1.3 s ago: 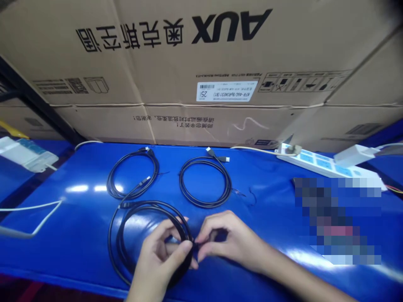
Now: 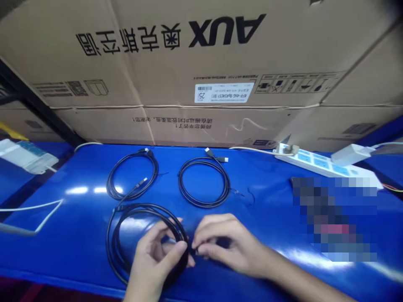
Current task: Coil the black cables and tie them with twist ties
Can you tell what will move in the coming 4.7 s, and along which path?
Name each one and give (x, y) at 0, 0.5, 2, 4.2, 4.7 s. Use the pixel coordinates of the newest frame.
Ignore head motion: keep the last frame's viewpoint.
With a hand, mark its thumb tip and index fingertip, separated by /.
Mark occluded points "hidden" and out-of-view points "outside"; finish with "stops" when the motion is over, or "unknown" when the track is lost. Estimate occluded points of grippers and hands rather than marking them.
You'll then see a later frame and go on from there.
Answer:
large coiled black cable: (147, 247) (148, 245) (141, 250) hidden (199, 235)
black twist tie: (251, 197) (251, 197) (241, 185) (204, 229) (209, 230)
left hand: (187, 239)/(181, 223) (192, 236)/(185, 221) (115, 228)/(109, 223) unknown
right hand: (196, 249)/(190, 253) (192, 256)/(191, 250) (245, 182)/(237, 179) (212, 229)/(208, 236) (220, 225)/(221, 238)

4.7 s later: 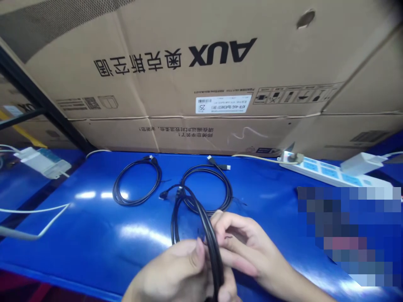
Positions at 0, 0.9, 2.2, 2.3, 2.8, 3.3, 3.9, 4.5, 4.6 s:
large coiled black cable: (196, 242) (193, 236) (169, 228) (170, 229) (166, 227) (169, 220) (171, 222) (166, 222) (164, 222)
black twist tie: hidden hidden hidden hidden (145, 226) (151, 223) (154, 221) (153, 224) (151, 224)
black twist tie: (203, 236) (221, 235) (199, 231) (200, 233) (196, 228) (202, 235) (204, 244) (199, 241) (199, 240)
left hand: (204, 235)/(249, 277) (215, 229)/(213, 277) (201, 228)/(205, 221) (201, 229)/(203, 229) (198, 224)/(193, 234) (200, 238)/(196, 238) (202, 249)/(197, 257) (194, 231)/(193, 231) (194, 231)/(192, 231)
right hand: (216, 233)/(218, 246) (217, 229)/(215, 236) (218, 240)/(202, 236) (220, 248)/(203, 239) (211, 206)/(206, 217) (200, 222)/(200, 255) (205, 253)/(205, 258) (207, 216)/(210, 232) (208, 216)/(214, 238)

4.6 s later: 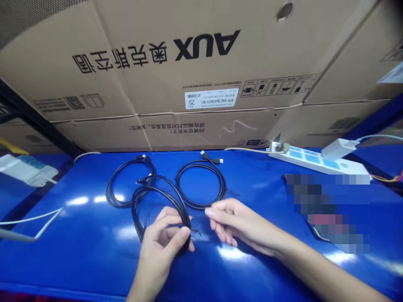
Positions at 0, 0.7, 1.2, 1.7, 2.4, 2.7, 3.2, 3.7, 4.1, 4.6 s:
large coiled black cable: (161, 219) (164, 218) (171, 218) (173, 218) (172, 213) (166, 211) (162, 214) (163, 214) (163, 216) (174, 221)
black twist tie: (147, 222) (149, 222) (154, 223) (157, 221) (154, 219) (152, 218) (150, 216) (151, 217) (149, 219) (158, 223)
black twist tie: (195, 233) (198, 237) (206, 244) (205, 245) (202, 246) (200, 241) (197, 232) (193, 234) (197, 236) (204, 241)
left hand: (190, 225)/(189, 226) (193, 230)/(192, 228) (201, 239)/(198, 240) (202, 244)/(199, 244) (199, 240)/(199, 248) (198, 236)/(196, 249) (195, 229)/(194, 232) (191, 231)/(192, 228) (194, 231)/(194, 229) (200, 240)/(201, 238)
right hand: (203, 209)/(210, 230) (200, 245)/(199, 241) (203, 254)/(205, 248) (209, 245)/(205, 252) (202, 243)/(200, 247) (202, 239)/(200, 237) (199, 234)/(193, 231) (201, 247)/(193, 242) (195, 246)/(196, 235) (207, 241)/(203, 243)

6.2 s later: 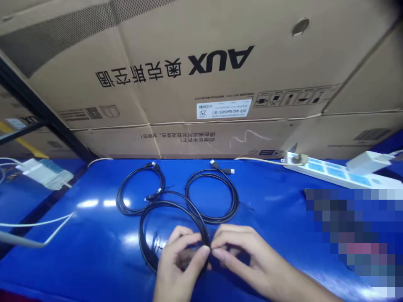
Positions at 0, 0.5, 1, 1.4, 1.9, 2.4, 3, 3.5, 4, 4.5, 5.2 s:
large coiled black cable: (174, 235) (174, 236) (137, 204) (133, 192) stops
coiled black cable: (212, 195) (212, 195) (212, 195) (212, 195) (191, 225) (189, 227) (188, 233) (195, 239) (187, 235) (196, 244) (186, 234)
black twist tie: (246, 206) (246, 206) (240, 215) (235, 225) (226, 240) (233, 229) (232, 229) (235, 236) (231, 229) (239, 233) (231, 231)
left hand: (207, 247)/(205, 243) (206, 248)/(206, 243) (163, 208)/(159, 206) (180, 193)/(180, 184) (237, 239)/(231, 238) (235, 225)/(229, 223) (234, 230)/(225, 226) (237, 239)/(229, 229) (228, 214)/(215, 212) (243, 244)/(230, 235) (225, 210)/(213, 209)
right hand: (213, 251)/(213, 264) (209, 253)/(213, 255) (226, 213)/(220, 206) (239, 206)/(241, 202) (223, 243)/(221, 249) (239, 236)/(228, 230) (246, 231)/(238, 232) (236, 230)/(236, 236) (238, 232)/(238, 235) (240, 226)/(239, 229) (240, 236)/(243, 245)

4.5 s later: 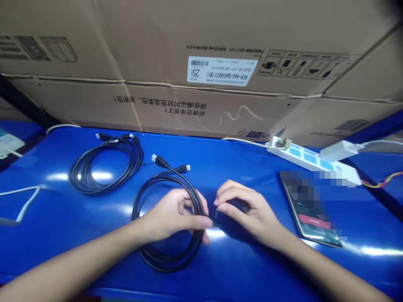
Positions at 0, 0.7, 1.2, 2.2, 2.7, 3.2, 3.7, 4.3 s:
coiled black cable: (169, 221) (160, 210) (167, 216) (164, 211) (168, 216) (171, 216) (174, 216) (165, 212)
black twist tie: (215, 212) (206, 208) (213, 202) (209, 174) stops
left hand: (217, 224)/(205, 213) (204, 189)/(192, 188) (214, 216)/(203, 206) (204, 204)/(198, 199) (156, 186)/(142, 183) unknown
right hand: (217, 205)/(215, 207) (214, 214)/(217, 222) (220, 188)/(223, 196) (229, 177)/(225, 175) (202, 230)/(190, 210) (205, 239)/(187, 213) (217, 199)/(208, 200) (213, 229)/(213, 222)

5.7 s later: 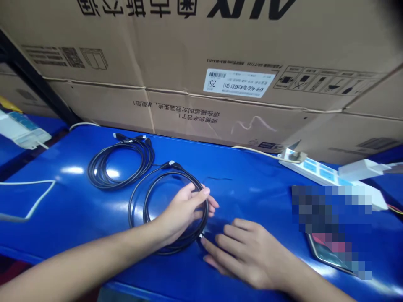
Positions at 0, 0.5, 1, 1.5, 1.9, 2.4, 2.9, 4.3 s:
black twist tie: (201, 237) (205, 233) (206, 237) (207, 245) (208, 250) (218, 212) (215, 226) (220, 214)
left hand: (212, 188)/(208, 195) (212, 186)/(209, 192) (215, 188)/(211, 193) (219, 192)/(215, 196) (214, 184)/(208, 190) (212, 183)/(206, 190) (226, 220)/(207, 197) (219, 220)/(207, 194)
right hand: (208, 253)/(203, 243) (208, 235)/(203, 230) (207, 235)/(210, 245) (205, 247)/(212, 247) (207, 258)/(222, 255) (222, 218)/(224, 221) (221, 227)/(220, 228) (237, 204)/(228, 211)

